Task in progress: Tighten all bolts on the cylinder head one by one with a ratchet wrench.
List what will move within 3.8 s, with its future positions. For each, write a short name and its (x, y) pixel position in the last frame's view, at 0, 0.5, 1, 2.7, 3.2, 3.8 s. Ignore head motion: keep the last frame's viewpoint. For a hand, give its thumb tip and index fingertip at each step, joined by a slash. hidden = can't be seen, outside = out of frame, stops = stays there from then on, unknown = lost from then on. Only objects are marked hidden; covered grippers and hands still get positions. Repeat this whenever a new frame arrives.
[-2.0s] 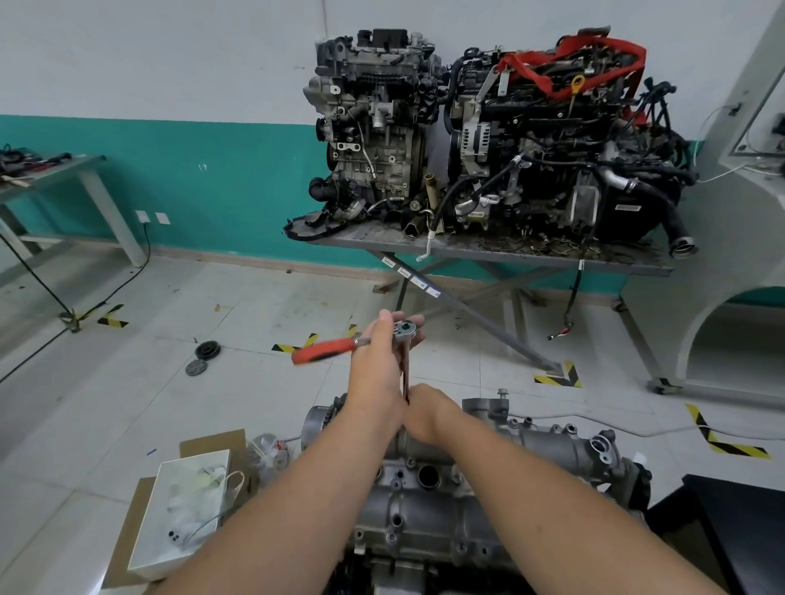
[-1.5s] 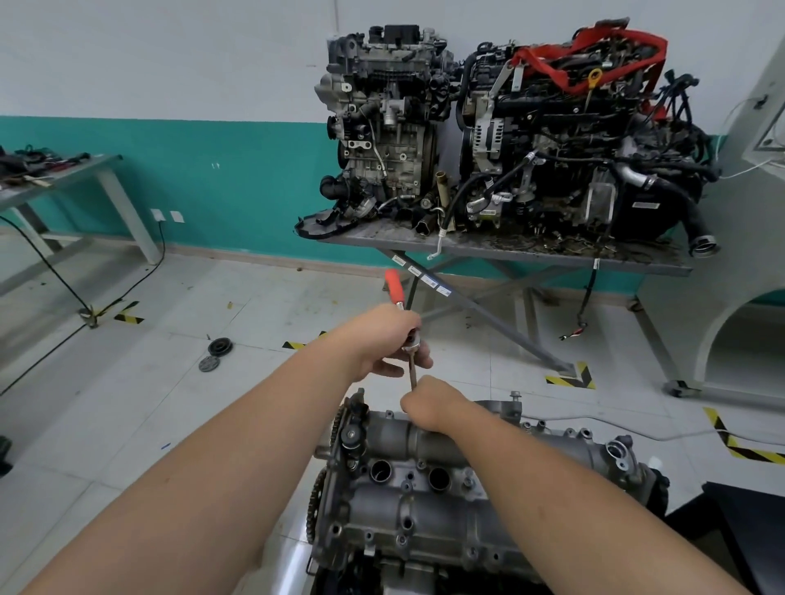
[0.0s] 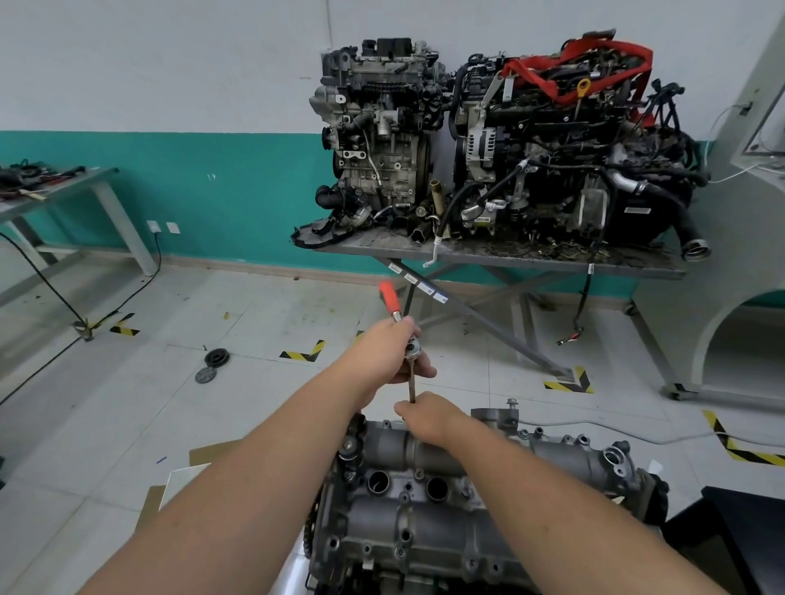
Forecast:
red-handled ratchet wrench with extension bar: (397, 318) (452, 393) (373, 367) (366, 366) (388, 325) (459, 371)
left hand: (407, 325)/(419, 335) (462, 372)/(427, 371) (399, 333)/(442, 348) (389, 331)/(422, 323) (403, 330)/(416, 337) (462, 367)/(427, 365)

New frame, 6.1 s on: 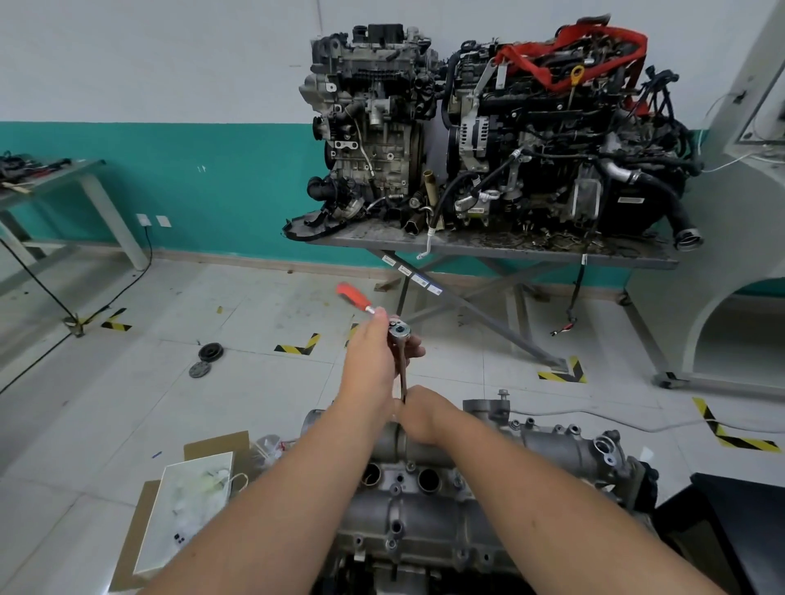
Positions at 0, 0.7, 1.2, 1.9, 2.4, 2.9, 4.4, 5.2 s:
red-handled ratchet wrench with extension bar: (372, 310) (450, 347) (388, 368) (387, 313) (448, 370) (350, 348) (355, 352) (443, 376)
left hand: (380, 314)/(404, 326) (445, 347)/(420, 349) (410, 321)/(424, 310) (389, 321)/(405, 322) (449, 359)/(415, 361) (369, 321)/(404, 327) (378, 321)/(413, 317) (447, 359)/(416, 363)

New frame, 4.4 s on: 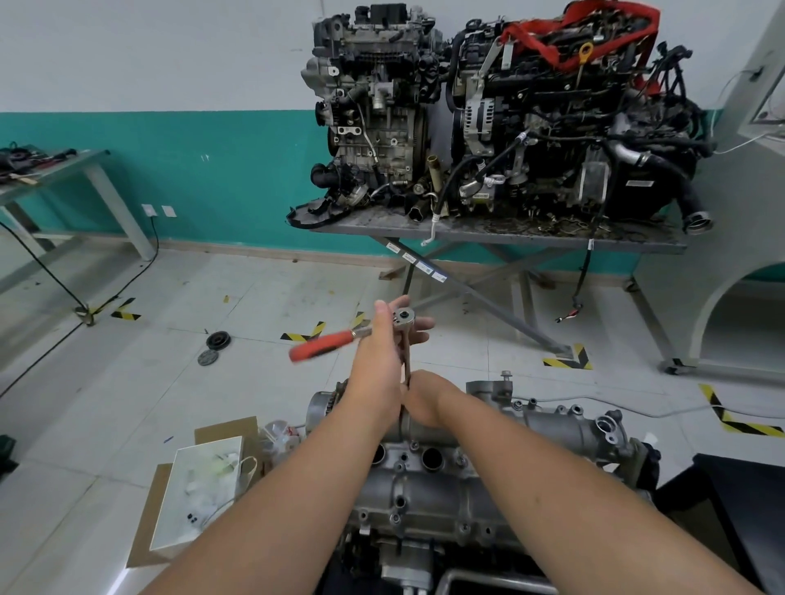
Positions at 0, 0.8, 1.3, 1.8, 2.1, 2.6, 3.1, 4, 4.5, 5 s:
red-handled ratchet wrench with extension bar: (359, 334) (446, 357) (358, 341) (367, 307) (379, 298) (444, 355) (361, 308) (438, 368) (361, 312) (428, 297)
left hand: (382, 302)/(416, 298) (450, 339)/(420, 344) (378, 308)/(415, 308) (380, 308)/(404, 312) (397, 310)/(410, 318) (459, 347)/(414, 342) (379, 292)/(411, 309) (462, 351)/(425, 345) (376, 299)/(410, 310) (420, 312)/(423, 318)
right hand: (402, 385)/(406, 396) (404, 379)/(403, 393) (402, 386)/(404, 398) (399, 383)/(407, 398) (399, 384)/(406, 398) (402, 383)/(401, 397) (403, 385)/(405, 396) (407, 386)/(400, 377) (402, 386)/(406, 393) (401, 384)/(407, 397)

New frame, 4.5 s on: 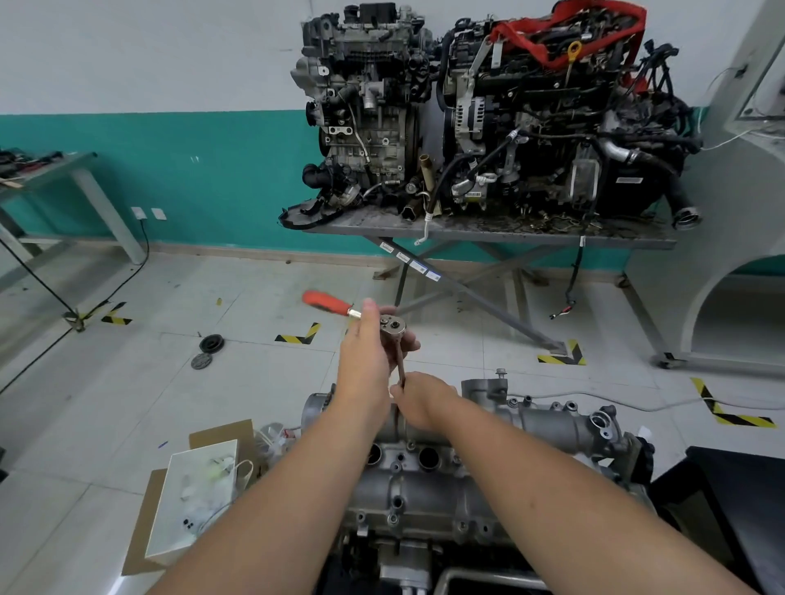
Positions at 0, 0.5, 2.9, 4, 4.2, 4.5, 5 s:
red-handled ratchet wrench with extension bar: (355, 313) (422, 297) (351, 319) (348, 332) (348, 334) (365, 305) (438, 310)
left hand: (369, 300)/(404, 310) (414, 311)/(417, 318) (374, 305)/(397, 316) unknown

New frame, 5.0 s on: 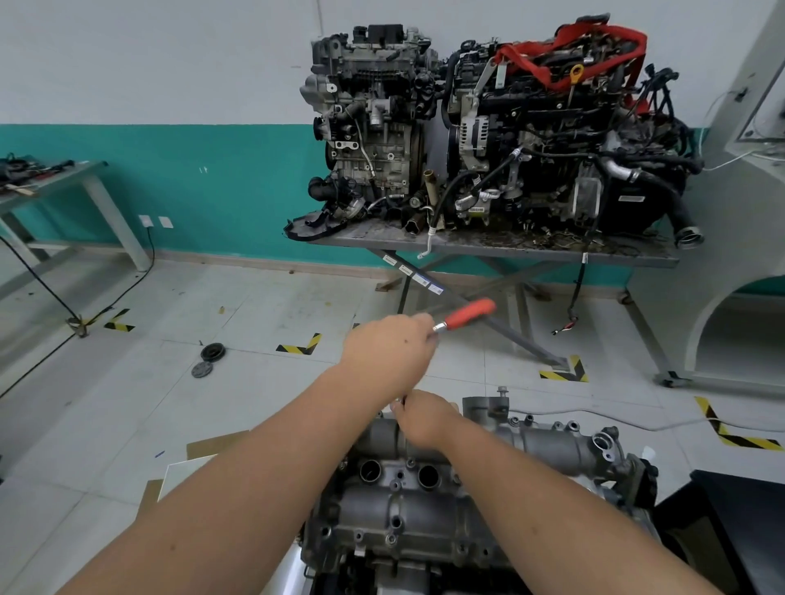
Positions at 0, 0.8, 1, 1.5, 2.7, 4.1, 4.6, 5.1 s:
red-handled ratchet wrench with extension bar: (440, 326) (350, 336) (369, 316) (374, 313) (392, 308) (375, 315) (446, 357) (371, 379)
left hand: (431, 326)/(417, 335) (370, 318)/(398, 332) (386, 315)/(398, 325) (390, 318)/(404, 337) (405, 318)/(413, 326) (396, 320)/(405, 335) (441, 345)/(417, 347) (384, 328)/(415, 322)
right hand: (397, 401)/(403, 417) (395, 400)/(400, 408) (395, 400)/(400, 412) (395, 401)/(401, 413) (396, 404)/(401, 411) (397, 402)/(403, 407) (398, 403)/(405, 414) (396, 401)/(397, 399)

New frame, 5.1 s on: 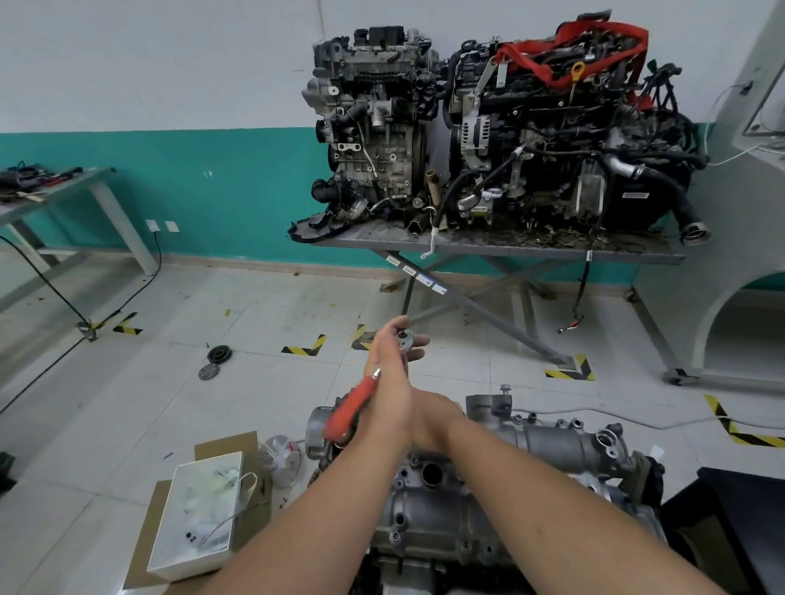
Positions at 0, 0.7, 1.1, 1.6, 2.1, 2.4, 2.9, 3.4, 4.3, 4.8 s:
red-handled ratchet wrench with extension bar: (374, 378) (394, 307) (381, 305) (405, 282) (429, 314) (450, 335) (460, 352) (462, 349) (507, 362) (532, 439)
left hand: (386, 326)/(417, 320) (413, 308)/(414, 331) (398, 304)/(402, 319) (431, 292)/(436, 291) (450, 329)/(461, 325) (471, 355)/(479, 351) (478, 373)/(484, 369) (485, 373)/(493, 368) (501, 390)/(507, 403) (528, 435)/(499, 415)
right hand: (400, 399)/(401, 398) (399, 404)/(409, 406) (407, 402)/(411, 409) (428, 392)/(433, 399) (454, 423)/(459, 432) (464, 443)/(477, 458) (461, 464)/(461, 464) (460, 461)/(469, 475) (460, 464)/(465, 486) (458, 464)/(467, 472)

